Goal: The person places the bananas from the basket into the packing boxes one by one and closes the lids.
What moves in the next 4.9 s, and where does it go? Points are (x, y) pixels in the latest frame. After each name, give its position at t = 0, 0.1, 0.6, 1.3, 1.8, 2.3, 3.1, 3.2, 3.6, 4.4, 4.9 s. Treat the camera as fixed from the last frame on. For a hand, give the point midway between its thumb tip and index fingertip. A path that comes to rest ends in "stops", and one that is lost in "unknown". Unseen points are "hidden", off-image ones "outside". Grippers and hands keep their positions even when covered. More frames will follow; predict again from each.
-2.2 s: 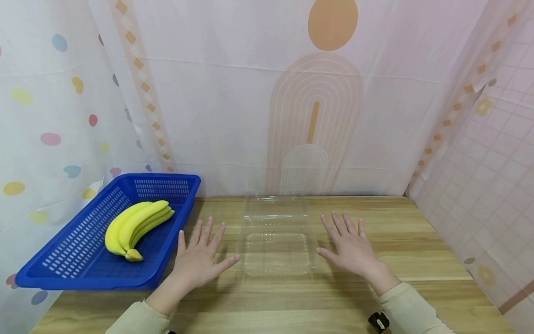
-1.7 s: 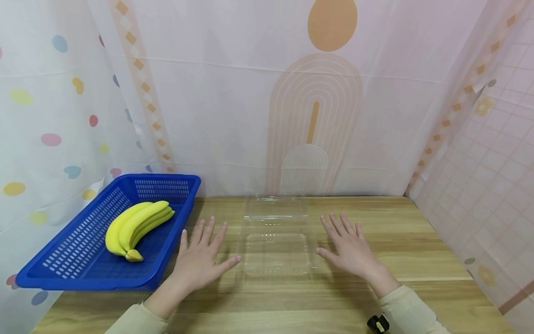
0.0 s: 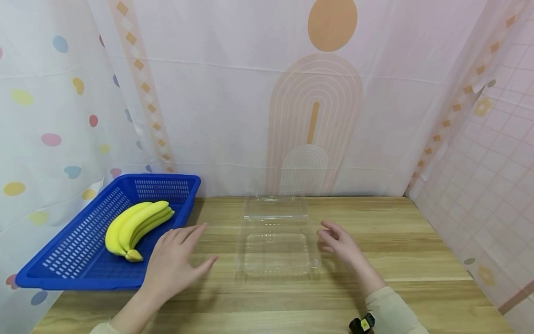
left hand: (200, 239) (196, 239) (173, 232) (138, 225) (126, 211) (120, 191) (133, 174) (135, 175) (138, 180) (146, 187) (147, 197)

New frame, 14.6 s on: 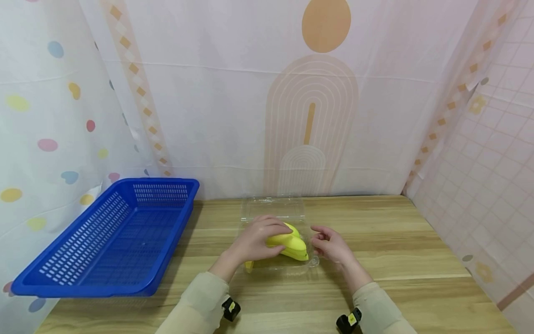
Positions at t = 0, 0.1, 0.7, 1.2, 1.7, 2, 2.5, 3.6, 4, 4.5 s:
left hand: (275, 239) (274, 237) (262, 229) (248, 222) (232, 215) (224, 210) (221, 207) (224, 204) (227, 203) (224, 196)
right hand: (299, 232) (299, 232) (299, 232) (300, 232) (305, 226) (306, 219) (303, 209) (297, 205) (295, 205) (295, 196)

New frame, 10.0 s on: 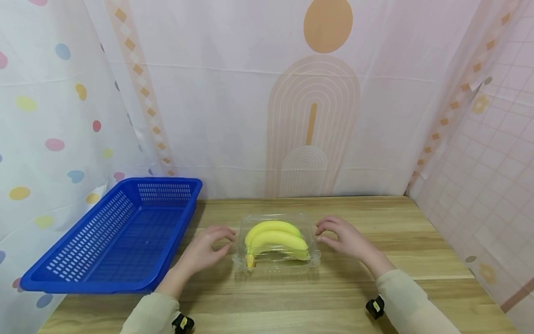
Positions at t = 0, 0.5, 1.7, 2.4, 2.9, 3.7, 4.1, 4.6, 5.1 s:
left hand: (221, 242) (222, 239) (223, 248) (226, 252) (227, 255) stops
right hand: (303, 237) (306, 234) (306, 242) (302, 247) (301, 252) stops

